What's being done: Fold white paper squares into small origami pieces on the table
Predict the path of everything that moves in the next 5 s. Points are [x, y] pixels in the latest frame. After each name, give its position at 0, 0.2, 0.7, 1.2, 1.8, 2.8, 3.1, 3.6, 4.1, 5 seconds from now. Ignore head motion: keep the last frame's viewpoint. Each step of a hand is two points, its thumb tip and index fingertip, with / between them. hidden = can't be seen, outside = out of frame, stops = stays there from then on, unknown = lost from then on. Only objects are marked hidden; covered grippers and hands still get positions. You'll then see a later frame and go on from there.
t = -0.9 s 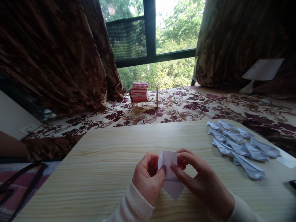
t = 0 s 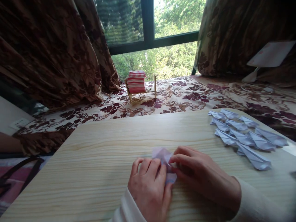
white origami paper: [166, 165] [165, 168] [166, 171] [166, 171] [167, 170] [167, 170] [167, 169] [167, 170] [167, 171] [167, 173]
left hand: [169, 182]/[169, 170] [164, 175]/[166, 165] [160, 171]/[166, 167] [156, 176]/[166, 170] [156, 178]/[168, 168] [157, 180]/[168, 168] [157, 181]/[168, 167] [161, 181]/[170, 168] [163, 182]/[170, 168] [161, 186]/[168, 165]
right hand: [175, 168]/[171, 169] [177, 172]/[172, 174] [180, 170]/[172, 173] [183, 170]/[173, 173] [185, 169]/[172, 173] [182, 170]/[172, 175] [182, 169]/[173, 174] [182, 176]/[176, 171] [184, 179]/[174, 171] [179, 176]/[179, 180]

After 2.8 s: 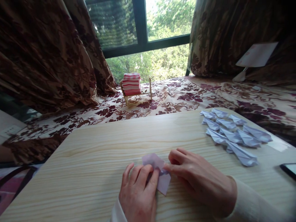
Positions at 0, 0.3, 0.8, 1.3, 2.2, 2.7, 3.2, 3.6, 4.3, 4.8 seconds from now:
white origami paper: [160, 172] [159, 172] [160, 172] [160, 173] [160, 175] [160, 173] [159, 175] [160, 172] [165, 180] [167, 184]
left hand: [150, 183]/[160, 170] [150, 184]/[161, 169] [154, 184]/[163, 170] [156, 185]/[163, 170] [153, 189]/[161, 167] [152, 189]/[162, 169] [154, 189]/[163, 170] [142, 167]/[143, 162] [154, 177]/[154, 182] [156, 181]/[161, 177]
right hand: [174, 171]/[165, 176] [173, 171]/[165, 176] [175, 177]/[168, 173] [174, 180]/[166, 173] [171, 178]/[172, 181] [177, 164]/[163, 159] [166, 168]/[164, 173] [166, 161]/[172, 171] [164, 171]/[169, 176] [170, 180]/[169, 182]

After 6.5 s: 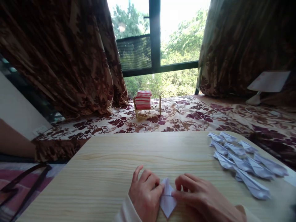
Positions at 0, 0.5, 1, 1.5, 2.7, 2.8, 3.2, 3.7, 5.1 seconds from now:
white origami paper: [167, 197] [169, 195] [171, 195] [171, 196] [170, 194] [170, 192] [169, 192] [169, 191] [168, 187]
left hand: [160, 187]/[165, 191] [163, 192]/[166, 192] [166, 192]/[169, 190] [165, 194]/[170, 192] [165, 199]/[170, 190] [164, 199]/[170, 189] [164, 200]/[170, 191] [162, 203]/[170, 190] [176, 212]/[173, 193]
right hand: [185, 202]/[175, 205] [177, 192]/[171, 195] [174, 184]/[173, 191] [178, 186]/[171, 187] [179, 192]/[178, 199] [178, 196]/[177, 201] [175, 196]/[172, 194] [177, 197]/[174, 197] [173, 190]/[166, 185]

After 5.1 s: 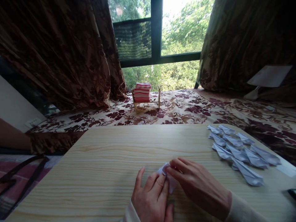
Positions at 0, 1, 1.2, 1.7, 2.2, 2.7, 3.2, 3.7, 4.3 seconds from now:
left hand: [176, 199]/[172, 182] [184, 200]/[174, 177] [184, 198]/[174, 177] [184, 198]/[174, 177] [184, 197]/[173, 176] [183, 197]/[173, 176] [184, 198]/[173, 175] [184, 198]/[174, 176] [158, 172]/[165, 166]
right hand: [172, 179]/[165, 175] [172, 182]/[167, 177] [177, 180]/[171, 176] [180, 180]/[173, 180] [171, 170]/[168, 172] [171, 173]/[166, 175] [176, 181]/[170, 177] [175, 176]/[168, 175] [174, 179]/[170, 177]

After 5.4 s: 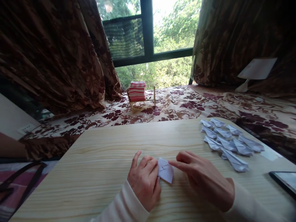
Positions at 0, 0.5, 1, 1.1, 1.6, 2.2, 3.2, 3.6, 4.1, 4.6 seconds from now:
white origami paper: [165, 170] [168, 166] [171, 173] [171, 174] [171, 174] [169, 172] [169, 174] [172, 172] [171, 173] [172, 171]
left hand: [159, 177]/[164, 169] [161, 189]/[171, 174] [179, 208]/[176, 183] [182, 215]/[178, 187] [182, 218]/[178, 186] [183, 217]/[178, 186] [184, 208]/[179, 186] stops
right hand: [182, 167]/[170, 168] [177, 164]/[167, 162] [178, 157]/[174, 160] [176, 158]/[175, 165] [175, 167]/[173, 168] [175, 172]/[174, 177] [173, 172]/[165, 172] [183, 167]/[176, 170] [182, 172]/[174, 167] [179, 166]/[171, 164]

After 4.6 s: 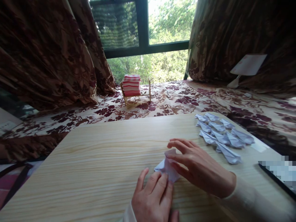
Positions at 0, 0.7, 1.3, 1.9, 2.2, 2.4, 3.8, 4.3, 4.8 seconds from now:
white origami paper: [168, 168] [166, 166] [168, 172] [165, 170] [165, 170] [164, 171] [165, 178] [166, 180] [168, 181]
left hand: [179, 205]/[175, 184] [183, 209]/[175, 185] [156, 161]/[155, 143] [154, 164]/[152, 160] [156, 166]/[155, 166] [156, 164]/[155, 167] [153, 169]/[157, 171] [154, 173]/[161, 171] [157, 180]/[163, 176]
right hand: [175, 162]/[166, 161] [166, 149]/[161, 144] [172, 160]/[163, 144] [169, 161]/[176, 168] [169, 161]/[177, 169] [168, 162]/[177, 170] [166, 169]/[163, 175] [167, 169]/[165, 178] [177, 176]/[167, 181]

